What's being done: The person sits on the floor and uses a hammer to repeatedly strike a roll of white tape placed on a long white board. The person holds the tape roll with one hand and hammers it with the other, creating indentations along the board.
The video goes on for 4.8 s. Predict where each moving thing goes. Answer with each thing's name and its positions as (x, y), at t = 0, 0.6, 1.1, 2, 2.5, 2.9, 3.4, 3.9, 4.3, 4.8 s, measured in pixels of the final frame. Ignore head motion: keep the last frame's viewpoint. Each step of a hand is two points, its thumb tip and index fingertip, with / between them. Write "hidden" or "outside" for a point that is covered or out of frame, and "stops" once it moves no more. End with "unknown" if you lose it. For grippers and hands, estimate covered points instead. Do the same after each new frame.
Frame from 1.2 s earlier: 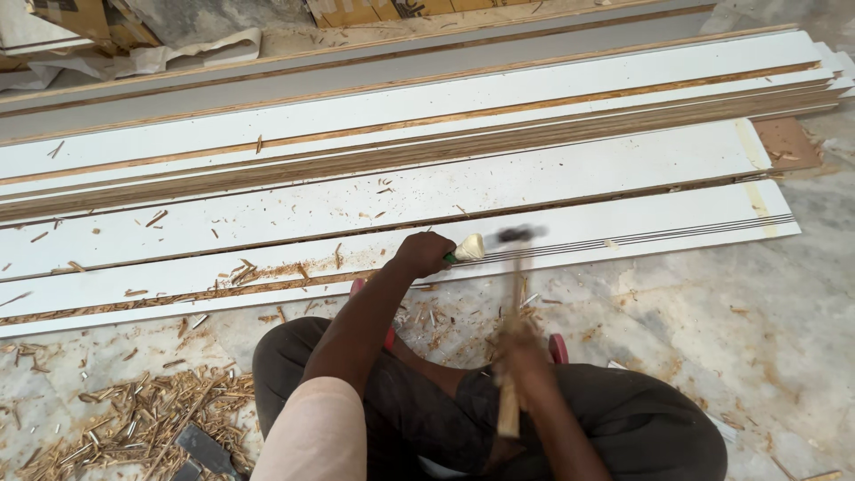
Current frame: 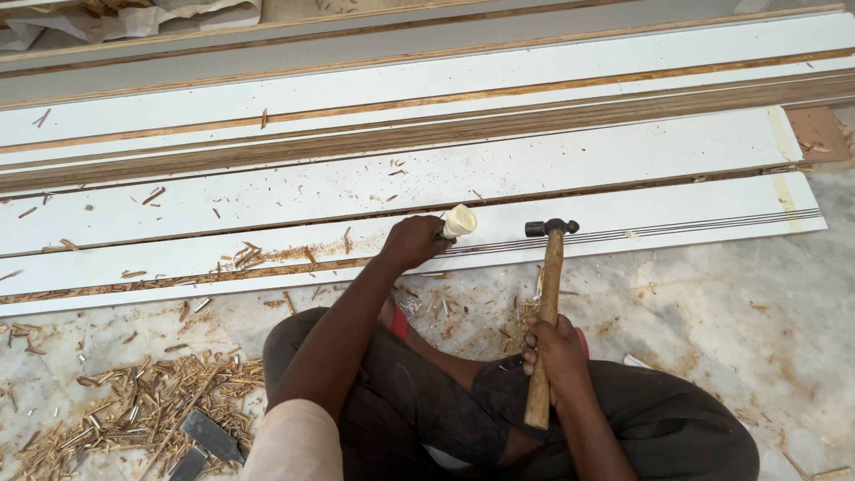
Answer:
ball-peen hammer with wooden handle: (549, 305) (564, 297) (657, 277) (568, 290) (516, 311) (529, 312) (550, 288) (536, 289) (549, 297) (579, 286)
chisel with white tape-wrapped top: (454, 224) (458, 228) (455, 229) (460, 237) (436, 216) (453, 224) (452, 217) (456, 223) (468, 224) (474, 232)
left hand: (451, 247)/(445, 238) (450, 247)/(444, 239) (449, 248)/(441, 239) (448, 254)/(443, 246) (430, 235)/(429, 223) (457, 245)/(451, 234) (455, 240)/(454, 233) (454, 245)/(450, 236) (460, 247)/(455, 239) (460, 252)/(453, 243)
right hand: (531, 320)/(532, 323) (543, 314)/(546, 315) (603, 311)/(610, 301) (538, 321)/(542, 312) (505, 340)/(505, 335) (516, 329)/(515, 326) (527, 324)/(530, 320) (519, 325)/(524, 319) (528, 322)/(532, 317) (549, 315)/(551, 305)

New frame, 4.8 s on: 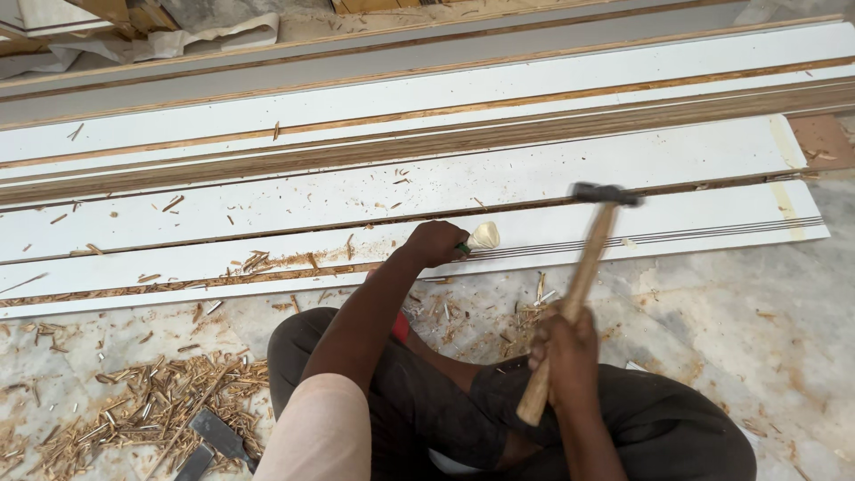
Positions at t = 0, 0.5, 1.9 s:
ball-peen hammer with wooden handle: (578, 290) (539, 301) (502, 314)
chisel with white tape-wrapped top: (480, 239) (430, 230) (461, 235)
left hand: (465, 259)/(459, 250) (423, 252)/(419, 241) (450, 256)/(449, 246)
right hand: (549, 318)/(551, 308) (521, 325)/(522, 316) (491, 334)/(495, 327)

